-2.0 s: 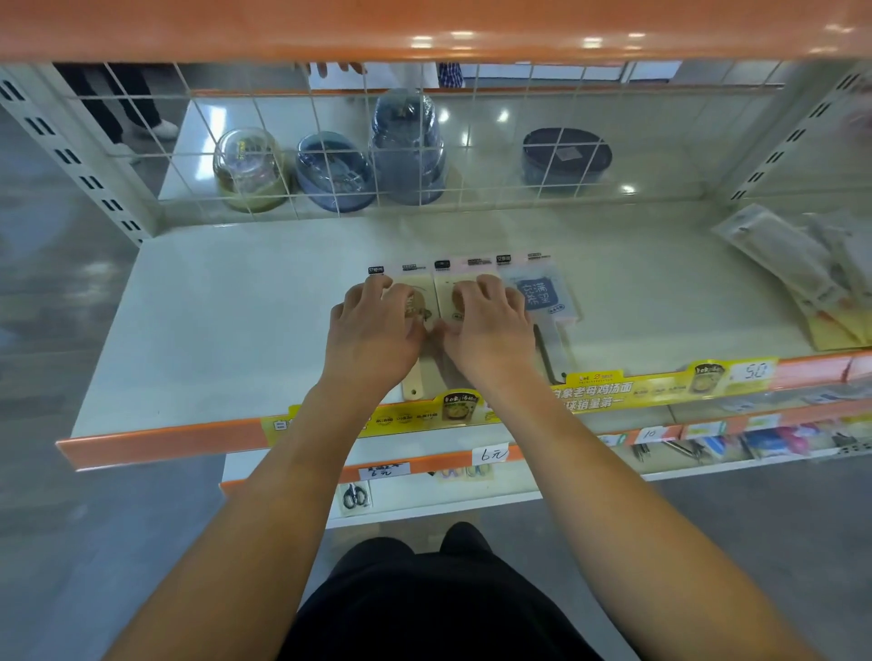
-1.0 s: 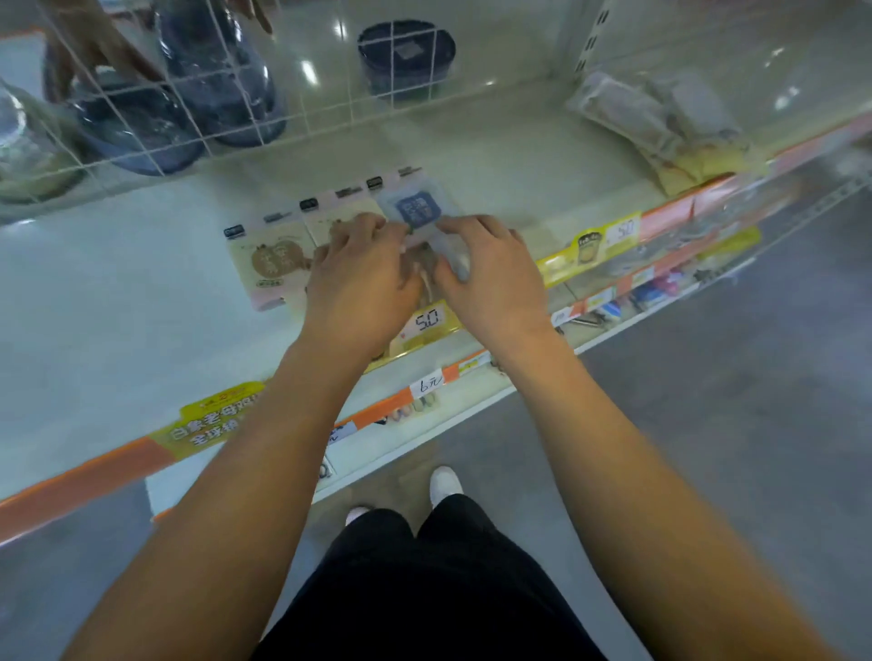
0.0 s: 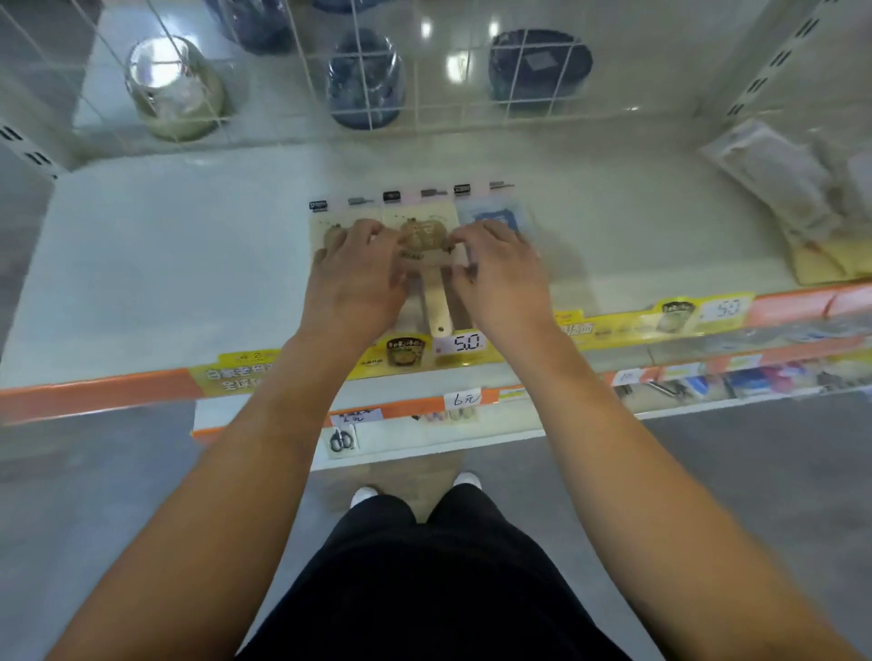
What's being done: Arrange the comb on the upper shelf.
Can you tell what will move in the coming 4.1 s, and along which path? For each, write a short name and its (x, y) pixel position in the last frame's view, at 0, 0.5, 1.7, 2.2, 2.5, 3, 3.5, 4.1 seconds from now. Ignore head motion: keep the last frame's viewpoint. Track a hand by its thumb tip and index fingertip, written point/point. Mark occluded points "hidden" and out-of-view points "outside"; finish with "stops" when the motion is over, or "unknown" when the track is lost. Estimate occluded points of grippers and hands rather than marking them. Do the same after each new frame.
left hand: (396, 276)/(395, 240) (399, 267)/(394, 238) (382, 268)/(387, 230) (518, 273)/(518, 233) (652, 330)/(657, 280) outside outside outside
right hand: (458, 273)/(454, 245) (461, 266)/(453, 238) (468, 259)/(465, 225) (539, 289)/(553, 250) (668, 346)/(691, 306) outside outside outside

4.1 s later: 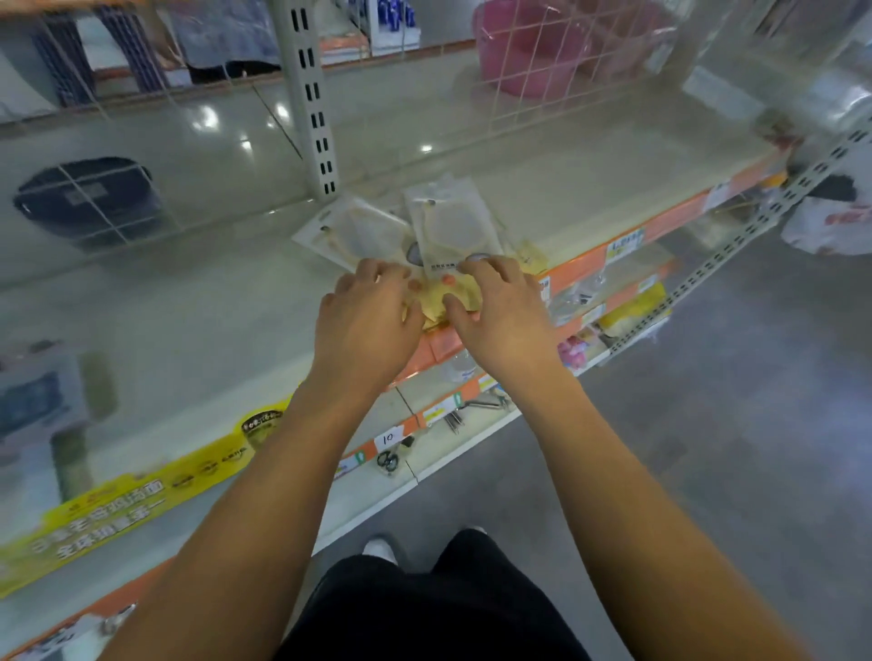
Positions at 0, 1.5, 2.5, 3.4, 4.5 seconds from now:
packaged yellow oval comb: (458, 248) (463, 235) (194, 333) (178, 364) (172, 373)
left hand: (412, 300)/(404, 275) (423, 259)/(400, 236) (93, 387)/(72, 357) (74, 395)/(54, 371) (70, 397)/(51, 364)
right hand: (451, 297)/(462, 272) (456, 239)/(441, 220) (153, 347)/(152, 314) (110, 383)/(144, 353) (127, 386)/(133, 334)

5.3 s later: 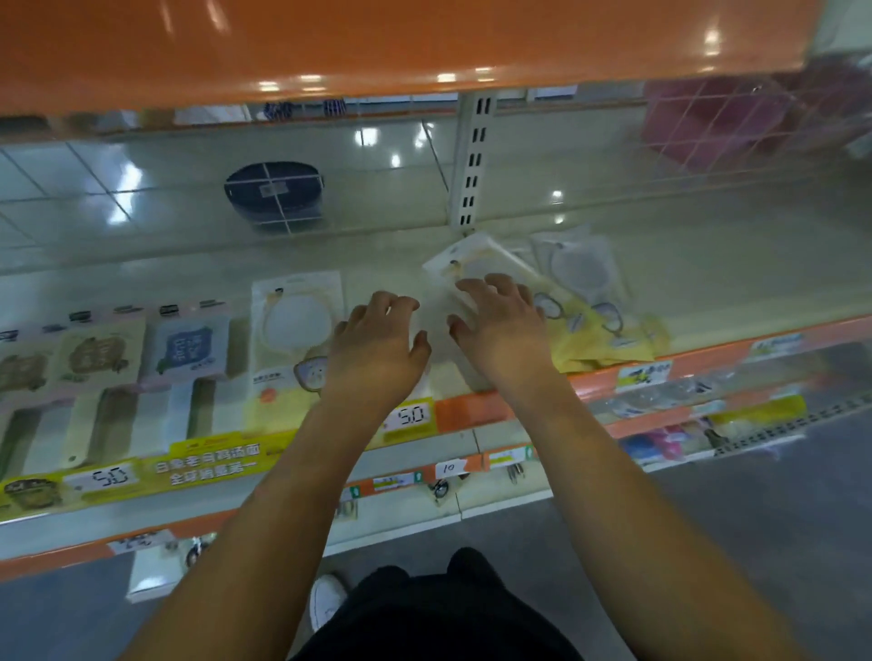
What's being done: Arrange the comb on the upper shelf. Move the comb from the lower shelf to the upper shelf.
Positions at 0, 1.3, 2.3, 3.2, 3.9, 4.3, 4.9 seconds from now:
packaged yellow oval comb: (515, 292) (509, 304) (452, 312) (397, 331) (396, 331) (393, 334) (401, 330)
left hand: (421, 328)/(413, 300) (477, 315)/(463, 290) (415, 347)/(397, 320) (325, 350)/(318, 323) (327, 352)/(319, 328) (328, 355)/(321, 332) (418, 342)/(412, 316)
right hand: (452, 319)/(461, 282) (489, 338)/(496, 292) (452, 320)/(451, 301) (365, 339)/(389, 323) (369, 343)/(376, 317) (365, 347)/(374, 320) (439, 337)/(457, 304)

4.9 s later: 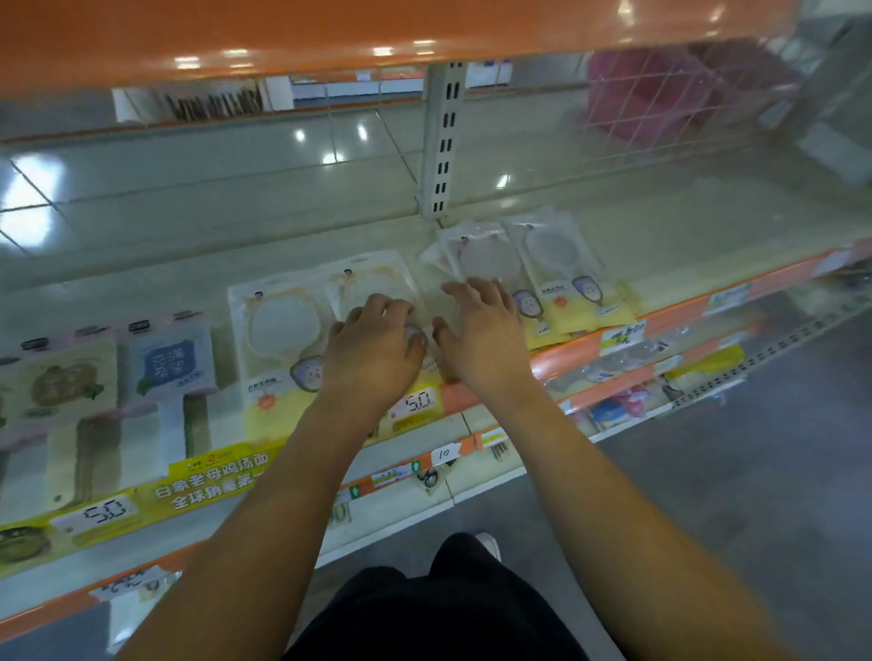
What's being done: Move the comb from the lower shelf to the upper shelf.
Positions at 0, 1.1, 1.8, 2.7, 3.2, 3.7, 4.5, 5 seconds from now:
packaged white oval comb: (565, 270) (568, 266) (568, 271) (510, 270) (383, 296) (310, 309) (290, 349) (288, 348)
left hand: (418, 330)/(407, 305) (552, 295)/(535, 275) (550, 289)/(533, 272) (478, 318)/(457, 296) (333, 360)/(315, 337) (249, 375)/(236, 345) (212, 383)/(201, 358) (215, 383)/(202, 357)
right hand: (436, 324)/(448, 290) (551, 290)/(562, 254) (567, 297)/(563, 271) (515, 298)/(508, 274) (375, 323)/(370, 294) (289, 343)/(293, 312) (260, 376)/(275, 346) (241, 384)/(275, 341)

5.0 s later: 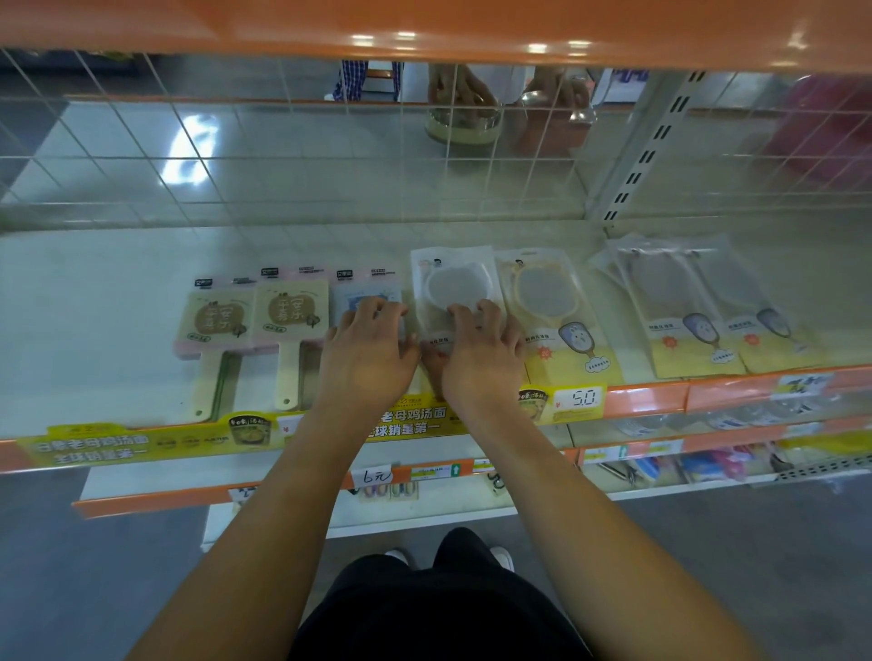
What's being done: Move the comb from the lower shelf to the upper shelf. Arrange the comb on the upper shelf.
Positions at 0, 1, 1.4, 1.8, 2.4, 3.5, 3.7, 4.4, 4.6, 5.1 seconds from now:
packaged pale pink oval comb: (674, 305) (674, 305) (674, 305) (674, 305) (677, 300) (620, 292) (584, 308) (547, 308) stops
left hand: (413, 336)/(401, 311) (507, 332)/(497, 304) (606, 339)/(594, 312) (646, 334)/(629, 307) (665, 328)/(647, 303) (576, 327)/(558, 300) (530, 327)/(512, 303) (489, 329)/(481, 302) (492, 322)/(483, 293) (490, 309)/(477, 283)
right hand: (425, 343)/(455, 312) (532, 334)/(558, 302) (625, 339)/(651, 311) (660, 326)/(682, 291) (658, 329)/(676, 290) (622, 302)/(616, 274) (573, 319)/(567, 299) (558, 326)/(550, 313) (565, 329)/(556, 314) (523, 314)/(540, 284)

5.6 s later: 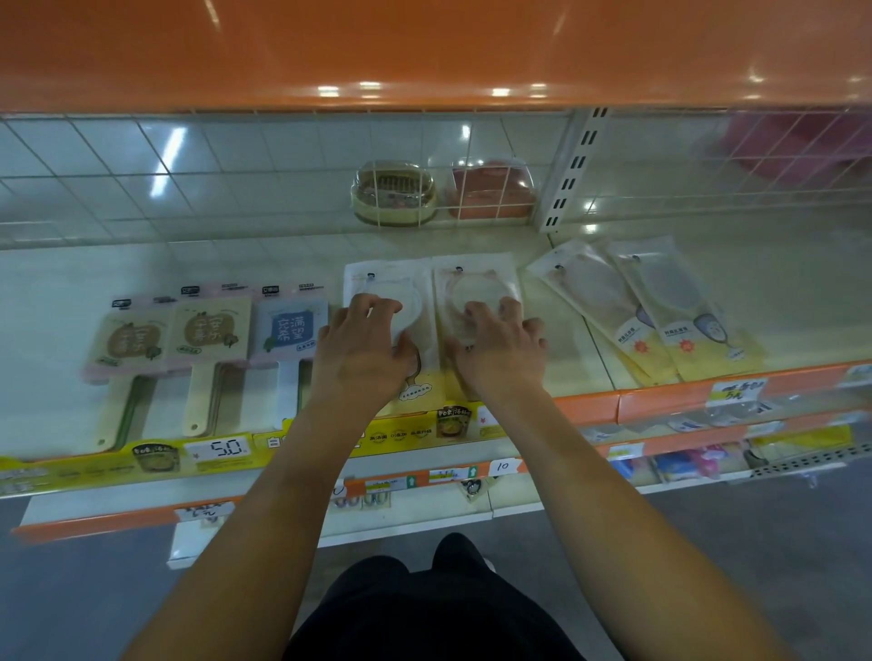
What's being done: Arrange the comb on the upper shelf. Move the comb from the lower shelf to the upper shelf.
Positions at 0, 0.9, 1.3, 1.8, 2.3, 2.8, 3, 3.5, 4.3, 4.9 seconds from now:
packaged pale green oval comb: (681, 307) (681, 307) (681, 307) (680, 301) (673, 303) (669, 302) (648, 305) (515, 309) (386, 312) (387, 333)
left hand: (406, 333)/(396, 306) (517, 335)/(513, 307) (623, 326)/(615, 301) (665, 321)/(651, 298) (661, 310)/(647, 288) (659, 325)/(642, 300) (631, 329)/(612, 304) (485, 341)/(468, 313) (335, 339)/(331, 310) (329, 339)/(325, 315)
right hand: (452, 337)/(470, 312) (549, 341)/(575, 314) (649, 327)/(666, 302) (662, 316)/(680, 290) (684, 313)/(687, 284) (690, 313)/(692, 289) (666, 309)/(667, 286) (527, 312)/(525, 285) (384, 313)/(392, 287) (367, 338)/(399, 311)

